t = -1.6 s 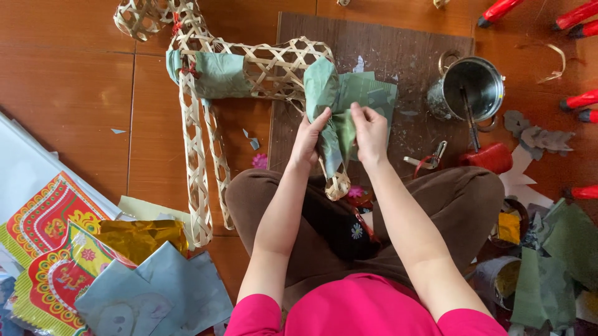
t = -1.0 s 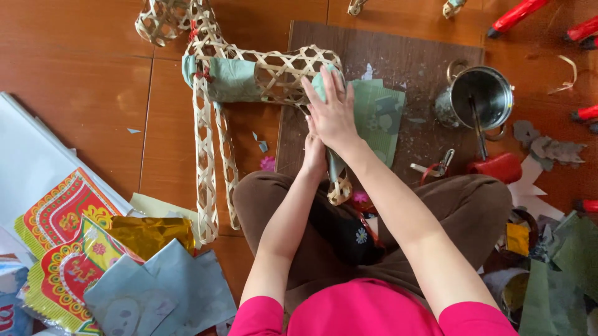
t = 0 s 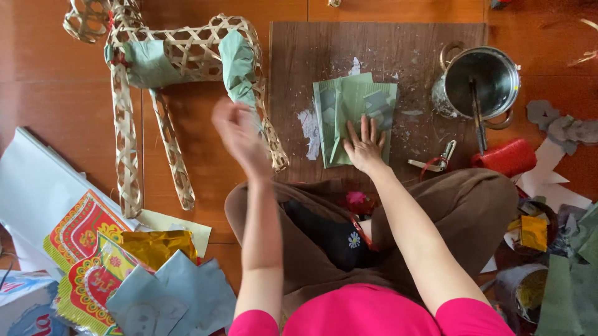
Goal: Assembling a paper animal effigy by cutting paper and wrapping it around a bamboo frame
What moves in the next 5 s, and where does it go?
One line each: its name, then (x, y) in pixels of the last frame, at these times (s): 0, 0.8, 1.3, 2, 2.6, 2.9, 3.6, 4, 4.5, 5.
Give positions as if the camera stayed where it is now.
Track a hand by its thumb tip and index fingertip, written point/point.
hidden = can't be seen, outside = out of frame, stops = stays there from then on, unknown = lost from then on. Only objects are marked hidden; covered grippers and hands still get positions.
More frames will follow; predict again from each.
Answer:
green paper sheet: (366, 114) (416, 94) (374, 105) (346, 137) (352, 121) (355, 115) (364, 107) (353, 102) (346, 108) (350, 111)
stack of green paper: (353, 119) (349, 119) (358, 110) (341, 136) (348, 122) (350, 116) (356, 110) (348, 103) (343, 108) (347, 112)
long glue brush sticks: (477, 116) (477, 116) (477, 116) (475, 120) (449, 114) (446, 103) (339, 101) (364, 170) (346, 96) (442, 95)
left hand: (250, 112)/(241, 104) (328, 137)/(325, 131) (350, 132)/(342, 127) (323, 140)/(314, 127) (335, 135)/(336, 120) (332, 131)/(326, 110) (336, 128)/(336, 130) (332, 124)/(330, 123) (329, 132)/(326, 133) (330, 134)/(331, 133)
right hand: (343, 140)/(348, 122) (418, 113)/(420, 96) (368, 131)/(370, 119) (467, 133)/(468, 125) (437, 133)/(440, 122) (438, 129)/(437, 120) (356, 137)/(350, 110) (375, 191)/(370, 170) (357, 132)/(355, 109) (432, 134)/(440, 115)

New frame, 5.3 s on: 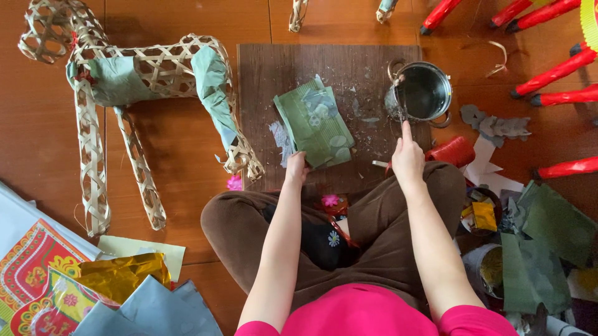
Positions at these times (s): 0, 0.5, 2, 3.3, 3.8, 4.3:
woven bamboo horse frame: (144, 73) (144, 73) (166, 47) (234, 83) (231, 82) (237, 84)
green paper sheet: (214, 91) (214, 91) (229, 34) (320, 78) (315, 78) (320, 75)
green paper sheet: (316, 123) (314, 131) (334, 153) (248, 148) (243, 153) (247, 163)
stack of green paper: (313, 124) (312, 132) (300, 121) stops
long glue brush sticks: (401, 101) (329, 117) (398, 124) stops
left hand: (305, 147)/(302, 147) (303, 154)/(301, 155) (137, 89)/(151, 95) (219, 129)/(204, 120) (216, 129)/(204, 114) (220, 122)/(212, 104)
right hand: (399, 139)/(403, 120) (342, 152)/(337, 130) (371, 163)/(367, 158) (203, 107)/(181, 80) (207, 103)/(183, 81) (224, 143)/(222, 119)

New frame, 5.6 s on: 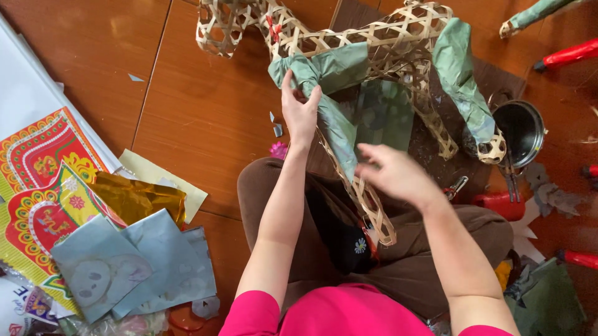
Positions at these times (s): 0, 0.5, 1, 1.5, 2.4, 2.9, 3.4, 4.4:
woven bamboo horse frame: (366, 56) (370, 51) (366, 49) (377, 49) outside outside (256, 17) (256, 17)
green paper sheet: (461, 78) (462, 75) (458, 71) (467, 71) (208, 89) (199, 95) (201, 102) (201, 102)
green paper sheet: (333, 126) (329, 125) (327, 115) (330, 95) (324, 16) outside (308, 73) hidden
long glue brush sticks: (510, 175) (510, 175) (510, 175) (510, 175) (510, 175) (542, 129) (519, 143) (398, 153)
left hand: (320, 88)/(289, 71) (316, 85)/(285, 69) (319, 83)/(294, 85) (289, 81)/(289, 84) (378, 140)/(353, 96) (317, 75)/(332, 81) (352, 145)/(333, 139) (340, 136)/(341, 135)
right hand: (359, 168)/(360, 142) (345, 117)/(352, 113) (330, 111)/(331, 112) (320, 116)/(337, 87) (342, 56)/(354, 21) (502, 142)/(515, 137) (475, 164)/(485, 151) (404, 179)/(403, 156)

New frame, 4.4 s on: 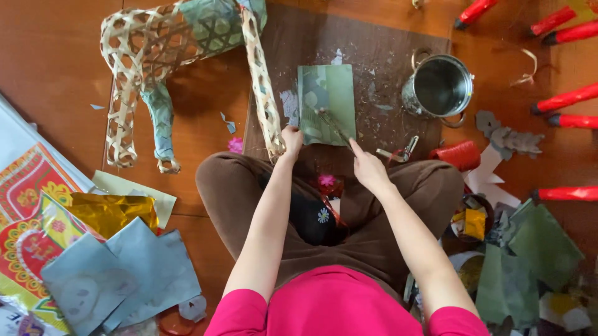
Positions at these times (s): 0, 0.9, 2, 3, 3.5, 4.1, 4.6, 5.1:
woven bamboo horse frame: (185, 34) (185, 34) (185, 34) (185, 34) (198, 37) (211, 55) (217, 54) (219, 56)
green paper sheet: (161, 118) (161, 118) (161, 118) (161, 118) (172, 127) (180, 149) stops
green paper sheet: (328, 105) (328, 103) (327, 94) (394, 73) (333, 155) (272, 95) (281, 95) (279, 93)
stack of green paper: (326, 105) (325, 103) (329, 86) (303, 95) stops
long glue brush sticks: (336, 129) (340, 156) (432, 88) hidden hidden (419, 109) stops
left hand: (300, 131)/(302, 129) (306, 133)/(305, 125) (310, 118)/(298, 112) (306, 117)/(300, 106) (275, 77)/(273, 73) (208, 77)/(227, 78) (227, 79)/(244, 83) (247, 97)/(247, 89)
right hand: (358, 156)/(354, 136) (349, 180)/(353, 162) (432, 109)/(436, 102) (423, 94)/(416, 90) (347, 96)/(344, 99) (272, 27)/(283, 40) (267, 15)/(288, 35) (280, 15)/(285, 8)

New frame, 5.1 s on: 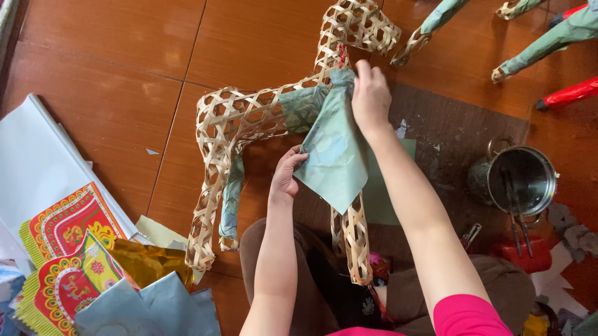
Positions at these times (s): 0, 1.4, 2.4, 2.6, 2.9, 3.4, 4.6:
woven bamboo horse frame: (280, 112) (265, 103) (266, 100) (275, 108) (261, 93) (218, 75) (218, 75)
green paper sheet: (232, 194) (228, 181) (222, 175) (227, 184) (218, 166) (208, 150) (208, 150)
green paper sheet: hidden hidden hidden hidden (321, 122) (297, 85) hidden
green paper sheet: (335, 149) (343, 139) (323, 113) (332, 124) (322, 109) (308, 96) (308, 96)
long glue brush sticks: (516, 213) (516, 213) (516, 213) (516, 213) (516, 213) (502, 194) (495, 191)
left hand: (305, 156)/(305, 147) (336, 104)/(327, 73) (323, 133)/(312, 121) (334, 143)/(326, 134) (325, 194)/(327, 190) (338, 196)/(335, 190) (349, 198)/(335, 193)
right hand: (349, 82)/(355, 76) (351, 173)/(316, 163) (329, 188)/(338, 168) (339, 224)/(336, 207) (349, 169)/(340, 159) (495, 202)/(510, 194) (465, 207)/(461, 195)

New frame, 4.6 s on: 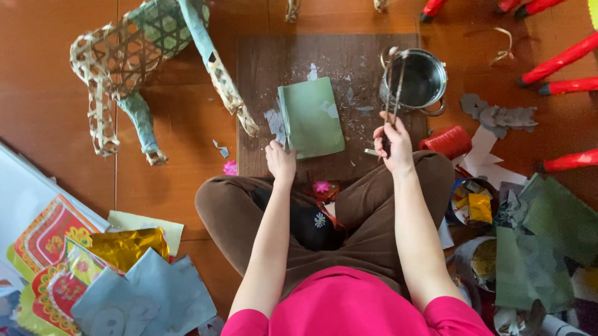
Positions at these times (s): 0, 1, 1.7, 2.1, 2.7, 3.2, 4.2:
woven bamboo horse frame: (133, 45) (133, 45) (133, 45) (133, 45) (133, 45) (133, 45) (162, 27)
green paper sheet: (139, 119) (139, 119) (139, 119) (139, 119) (139, 119) (139, 119) (136, 98)
green paper sheet: (197, 30) (197, 30) (197, 30) (197, 30) (197, 30) (197, 30) (227, 2)
green paper sheet: (312, 118) (310, 115) (313, 116) (319, 107) (314, 105) (354, 100) (336, 203)
stack of green paper: (310, 119) (306, 116) (310, 115) (316, 104) (312, 100) (299, 126) (299, 126)
long glue brush sticks: (393, 91) (318, 169) (382, 75) (413, 56) (398, 132) stops
left hand: (297, 150)/(282, 147) (297, 139)/(299, 139) (294, 147)/(296, 145) (300, 146)/(304, 144) (300, 144)/(304, 144) (317, 136)/(306, 137) (167, 60)/(180, 56)
right hand: (386, 122)/(381, 113) (336, 191)/(331, 170) (385, 112)/(387, 103) (411, 89)/(410, 76) (359, 102)/(353, 86) (382, 106)/(381, 106) (381, 195)/(369, 188)

